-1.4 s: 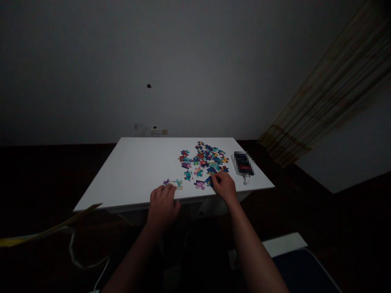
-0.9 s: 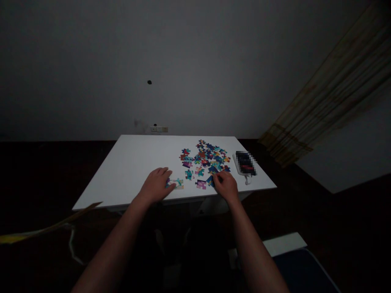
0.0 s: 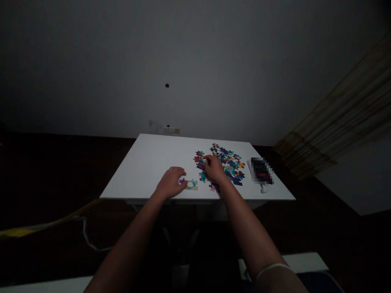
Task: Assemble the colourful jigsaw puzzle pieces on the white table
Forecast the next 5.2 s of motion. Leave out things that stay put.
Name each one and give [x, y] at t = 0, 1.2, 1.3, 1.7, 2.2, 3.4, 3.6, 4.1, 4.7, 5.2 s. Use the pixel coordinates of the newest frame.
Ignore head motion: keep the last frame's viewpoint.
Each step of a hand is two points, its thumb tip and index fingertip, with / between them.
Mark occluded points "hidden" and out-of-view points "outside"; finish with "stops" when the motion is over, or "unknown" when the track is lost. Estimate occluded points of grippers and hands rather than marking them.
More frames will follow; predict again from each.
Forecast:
light blue jigsaw piece: [202, 163] [171, 181] [170, 181] [172, 182] [171, 183] [169, 182] [169, 182] [169, 182] [168, 183] [166, 186]
teal and purple jigsaw piece: hidden hidden hidden hidden hidden hidden hidden [213, 152] [181, 176] [174, 184]
left hand: [186, 181]/[187, 177] [167, 177]/[173, 174] [168, 178]/[174, 175] [170, 178]/[174, 176] [175, 184]/[175, 180] [171, 181]/[173, 180] [171, 182]/[173, 180] [171, 181]/[173, 179] [162, 184]/[170, 179] [166, 187]/[169, 183]
right hand: [204, 164]/[202, 159] [193, 185]/[190, 182] [193, 184]/[190, 182] [193, 184]/[190, 184] [192, 185]/[190, 184] [218, 165]/[210, 157] [218, 165]/[208, 158] [213, 151]/[215, 152] [185, 175]/[187, 175] [180, 182]/[179, 180]

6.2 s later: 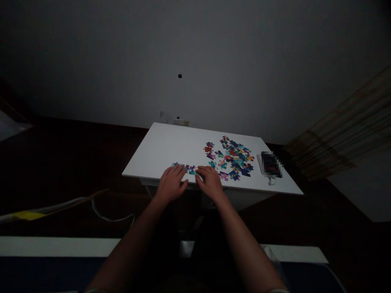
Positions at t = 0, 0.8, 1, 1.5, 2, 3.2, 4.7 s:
left hand: [186, 181]/[189, 169] [189, 181]/[192, 170] [189, 181]/[191, 170] [189, 181]/[190, 170] [186, 174]/[188, 166] [186, 172]/[188, 164] [179, 183]/[184, 168]

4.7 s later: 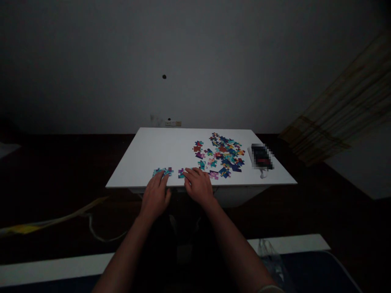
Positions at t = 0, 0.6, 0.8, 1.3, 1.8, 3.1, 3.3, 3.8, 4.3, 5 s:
left hand: [168, 189]/[170, 173] [167, 189]/[170, 175] [166, 189]/[170, 176] [167, 188]/[168, 174] [166, 188]/[167, 173] [170, 175]/[164, 170] [170, 175]/[165, 169] [169, 177]/[164, 171] [164, 181]/[160, 171] [167, 182]/[161, 171]

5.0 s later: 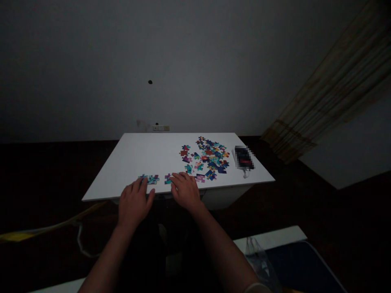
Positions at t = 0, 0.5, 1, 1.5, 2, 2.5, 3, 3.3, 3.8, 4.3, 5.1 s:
teal and purple jigsaw piece: [153, 179] [153, 179] [153, 179] [153, 179] [151, 181] [150, 180] [147, 179] [145, 179] [150, 179] [150, 178] [147, 179]
left hand: [153, 189]/[147, 179] [153, 189]/[148, 179] [155, 190]/[149, 179] [143, 187]/[143, 172] [143, 186]/[145, 176] [143, 186]/[145, 175] [142, 187]/[145, 175] [143, 184]/[144, 174] [144, 179]/[140, 176] [143, 176]/[141, 177] [141, 176]/[142, 175]
right hand: [172, 185]/[168, 178] [172, 185]/[168, 178] [172, 185]/[168, 178] [163, 184]/[160, 176] [156, 183]/[151, 178] [152, 184]/[148, 176] [149, 182]/[145, 183] [147, 187]/[144, 182] [204, 175]/[199, 170] [219, 164]/[216, 156] [221, 159]/[225, 155]

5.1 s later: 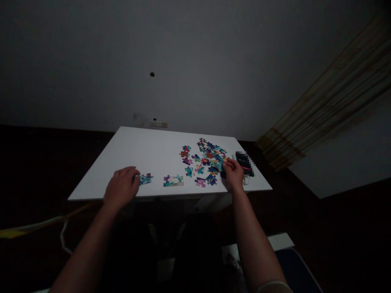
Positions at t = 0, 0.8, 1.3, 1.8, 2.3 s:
dark blue-green jigsaw piece: [227, 164] [203, 167] hidden hidden hidden
left hand: [138, 176]/[139, 174] [133, 176]/[140, 174] [144, 182]/[143, 176] [141, 181]/[144, 175] [139, 180]/[143, 173]
right hand: [222, 163]/[226, 160] [206, 168]/[202, 163] [195, 191]/[193, 185] [199, 191]/[196, 182] [196, 179]/[193, 167]

